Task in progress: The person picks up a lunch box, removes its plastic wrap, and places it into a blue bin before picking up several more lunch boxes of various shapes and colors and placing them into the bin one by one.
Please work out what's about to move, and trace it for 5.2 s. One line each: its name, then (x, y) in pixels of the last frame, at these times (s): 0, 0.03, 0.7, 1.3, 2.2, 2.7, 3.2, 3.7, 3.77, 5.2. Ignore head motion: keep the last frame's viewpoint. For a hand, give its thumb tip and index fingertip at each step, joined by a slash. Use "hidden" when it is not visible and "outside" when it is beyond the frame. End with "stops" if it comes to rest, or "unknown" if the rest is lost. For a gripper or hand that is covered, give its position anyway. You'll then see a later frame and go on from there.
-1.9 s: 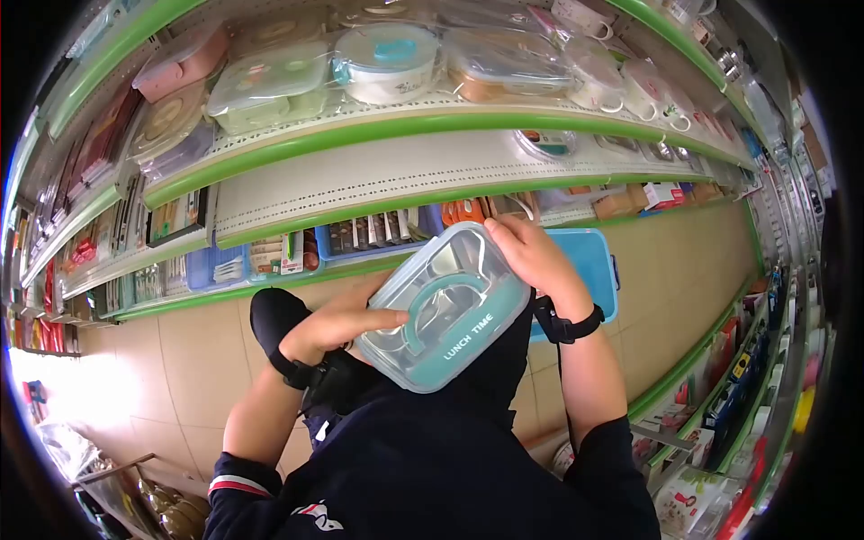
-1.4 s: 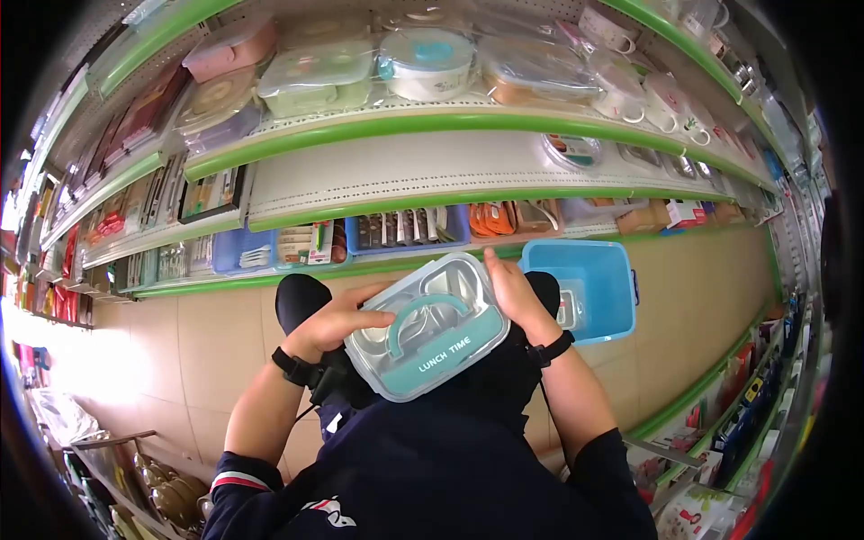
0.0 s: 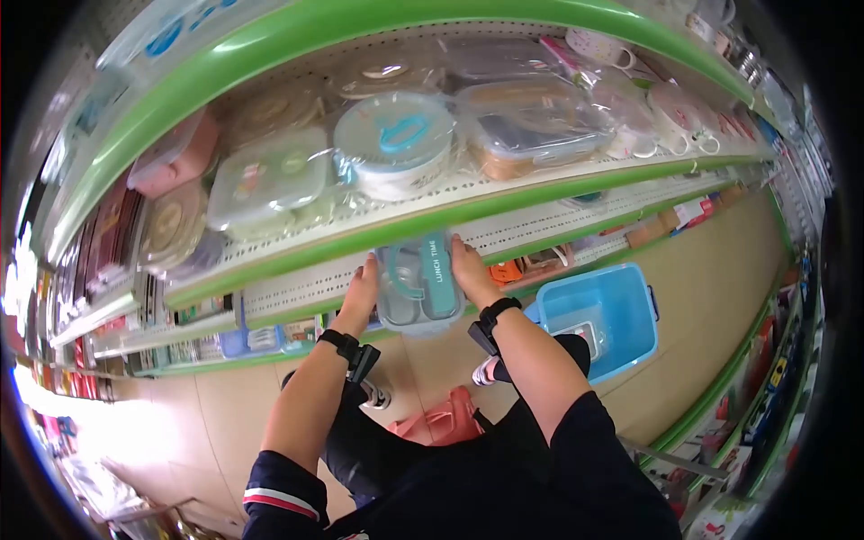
teal lunch box with clear LUNCH TIME lid: (417, 281) (416, 276) (410, 261) (415, 253) (418, 253) (424, 249) (429, 250) (433, 284) (436, 288) (487, 392)
left hand: (372, 255)/(371, 268) (371, 250)/(371, 264) (373, 236)/(381, 239) (381, 223)/(380, 228) (377, 221)/(380, 236) (381, 227)/(378, 226) (384, 233)/(383, 241) (375, 238)/(384, 242) (375, 249)/(382, 252) (451, 448)/(390, 383)
right hand: (456, 236)/(454, 250) (453, 232)/(452, 245) (445, 219)/(443, 215) (450, 212)/(449, 223) (450, 221)/(461, 221) (473, 225)/(472, 233) (450, 262)/(463, 262) (479, 289)/(482, 274) (484, 294)/(486, 276) (607, 347)/(545, 311)

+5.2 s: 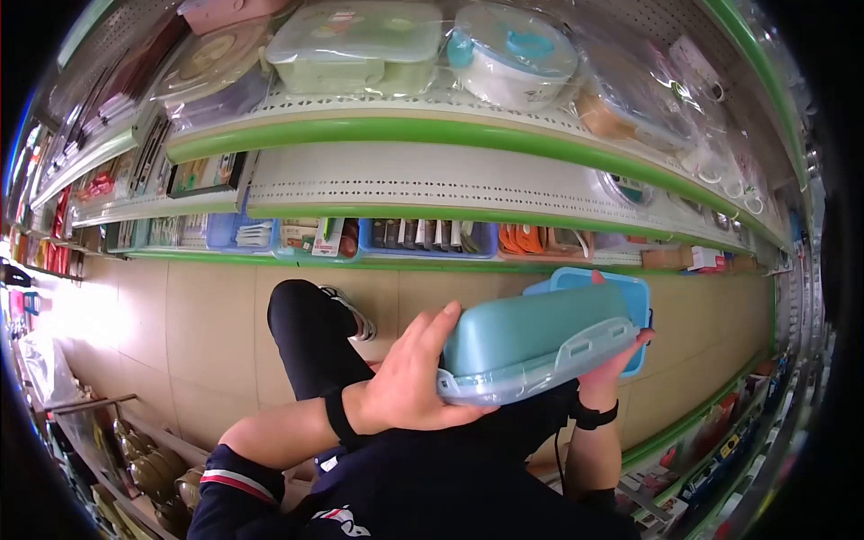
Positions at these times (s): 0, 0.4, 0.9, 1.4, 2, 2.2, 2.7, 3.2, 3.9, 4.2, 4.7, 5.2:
teal lunch box with clear LUNCH TIME lid: (537, 346) (535, 380) (522, 388) (501, 407) (491, 382) (492, 415) (489, 422) (494, 417) (490, 340) (509, 284) (450, 293) (468, 331)
left hand: (485, 404)/(451, 301) (475, 430)/(444, 345) (466, 461)/(441, 329) (431, 490)/(416, 357) (417, 461)/(395, 327) (397, 418)/(366, 363) (366, 391)/(333, 335) (379, 391)/(356, 330) (386, 349)/(385, 277) (382, 334)/(398, 250) (408, 294)/(396, 254) (435, 345)/(405, 277)
right hand: (657, 334)/(598, 281) (668, 361)/(603, 299) (657, 398)/(608, 315) (634, 445)/(605, 344) (635, 404)/(576, 320) (625, 457)/(578, 344) (627, 470)/(585, 383) (622, 454)/(577, 370) (569, 375)/(570, 296) (582, 336)/(555, 299) (564, 328)/(553, 286) (532, 332)/(537, 275)

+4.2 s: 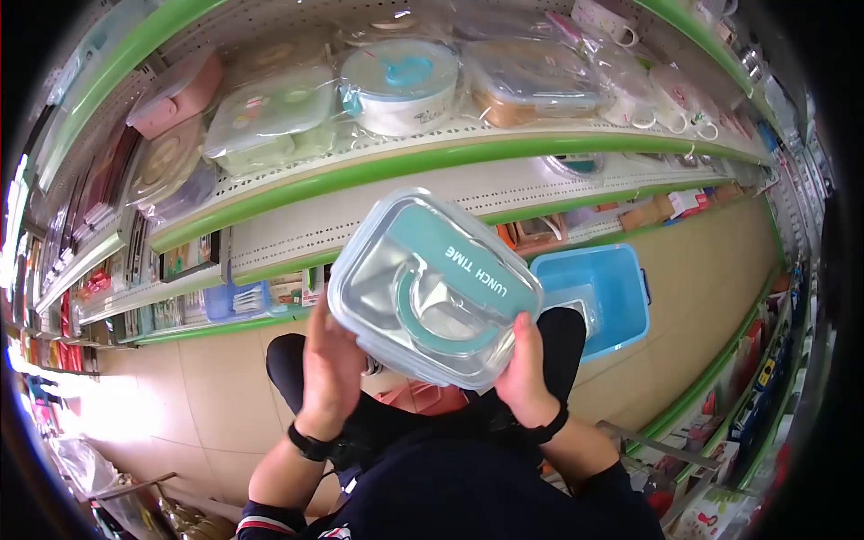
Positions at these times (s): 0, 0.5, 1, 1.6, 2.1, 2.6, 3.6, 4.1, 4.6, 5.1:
teal lunch box with clear LUNCH TIME lid: (435, 289) (394, 309) (412, 337) (432, 351) (478, 374) (477, 435) (434, 335) (417, 319) (471, 343) (489, 294)
left hand: (322, 350)/(340, 284) (354, 318)/(346, 288) (384, 354)/(355, 305) (398, 409)/(355, 320) (440, 438)/(388, 310) (430, 472)/(403, 370) (390, 336)/(395, 314) (372, 327)/(379, 308) (342, 331)/(386, 313) (374, 312)/(398, 283)
right hand: (522, 317)/(499, 290) (498, 315)/(491, 279) (460, 325)/(468, 274) (490, 388)/(493, 298) (541, 393)/(513, 351) (568, 395)/(515, 385) (510, 313)/(482, 299) (509, 341)/(482, 313) (566, 298)/(523, 292) (618, 260)/(562, 247)

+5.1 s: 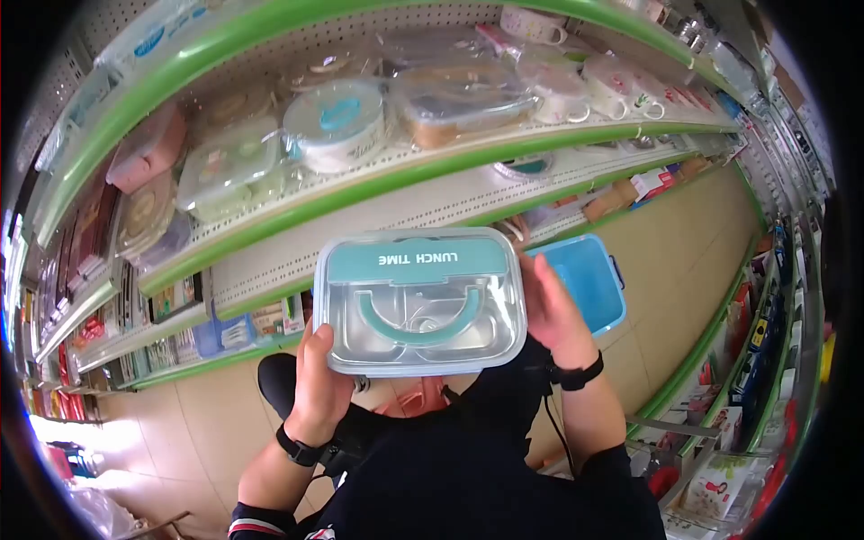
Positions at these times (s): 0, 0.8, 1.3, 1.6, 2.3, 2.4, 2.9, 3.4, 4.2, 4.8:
teal lunch box with clear LUNCH TIME lid: (420, 301) (379, 278) (281, 279) (246, 268) (239, 276) (248, 278) (274, 298) (292, 300) (308, 254) (376, 251)
clear plastic bag: (458, 84) (458, 84) (458, 84) (441, 80) (460, 111) (462, 144) (450, 193) (426, 191) (415, 154) (463, 133)
left hand: (322, 326)/(345, 300) (296, 318)/(318, 298) (204, 345)/(227, 315) (181, 340)/(201, 309) (178, 330)/(200, 306) (183, 329)/(205, 305) (190, 336)/(219, 317) (199, 330)/(231, 309) (226, 308)/(258, 287) (321, 331)/(329, 303)
right hand: (539, 254)/(491, 250) (482, 212)/(484, 171) (453, 99)/(450, 88) (455, 91)/(452, 86) (525, 148)/(527, 144) (524, 156)/(525, 151) (522, 164)/(521, 157) (517, 168)/(514, 159) (444, 229)/(421, 222) (413, 292)/(425, 248)

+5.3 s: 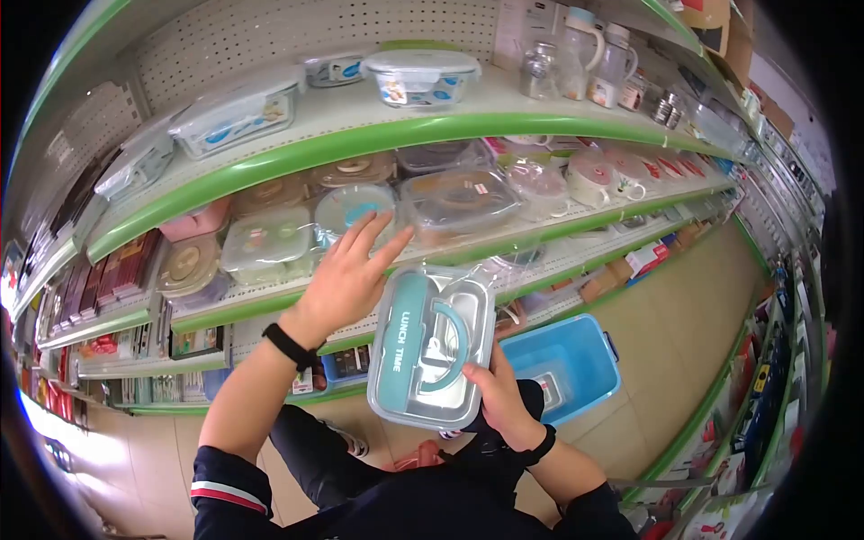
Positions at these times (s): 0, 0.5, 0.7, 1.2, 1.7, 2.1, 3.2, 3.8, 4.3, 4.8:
teal lunch box with clear LUNCH TIME lid: (431, 347) (442, 368) (443, 364) (453, 356) (470, 348) (483, 346) (486, 325) (499, 320) (476, 318) (461, 325)
clear plastic bag: (473, 236) (490, 230) (491, 239) (496, 235) (498, 223) (490, 214) (492, 213) (487, 208) (465, 202) (467, 206)
left hand: (377, 274)/(405, 232) (443, 262)/(448, 251) (448, 264)/(447, 256) (455, 277)/(458, 265) (444, 276)/(450, 261) (440, 262)/(443, 248) (462, 257)/(459, 250) (456, 279)/(461, 254) (402, 231)/(407, 240) (419, 245)/(431, 252)
right hand: (466, 368)/(471, 332) (475, 393)/(497, 331) (472, 398)/(500, 326) (479, 387)/(501, 320) (499, 382)/(523, 318) (517, 383)/(539, 325) (477, 379)/(541, 331) (490, 367)/(551, 326) (476, 360)/(526, 317) (483, 360)/(506, 324)

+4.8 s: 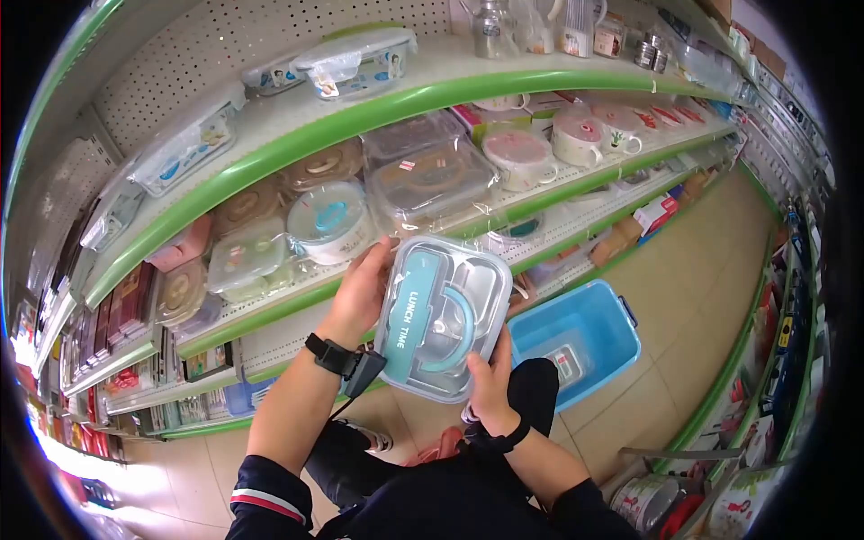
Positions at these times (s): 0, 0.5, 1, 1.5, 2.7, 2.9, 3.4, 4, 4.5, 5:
teal lunch box with clear LUNCH TIME lid: (443, 319) (441, 324) (435, 331) (433, 342) (402, 370) (391, 385) (394, 402) (396, 406) (399, 428) (405, 439)
clear plastic bag: (432, 189) (438, 193) (431, 207) (427, 222) (396, 227) (384, 234) (367, 249) (364, 252) (365, 262) (363, 272)
left hand: (384, 240)/(402, 244) (386, 250)/(405, 255) (386, 271)/(398, 268) (380, 288)/(392, 268) (345, 326)/(372, 309) (331, 344)/(362, 326) (317, 360)/(358, 331) (323, 372)/(363, 343) (320, 380)/(365, 353) (325, 388)/(370, 358)
right hand: (468, 355)/(493, 311) (481, 345)/(484, 308) (476, 349)/(482, 308) (479, 351)/(476, 314) (422, 419)/(470, 335) (413, 437)/(462, 337) (417, 453)/(450, 354) (424, 457)/(458, 358) (443, 343)/(445, 320) (434, 331)/(430, 312)

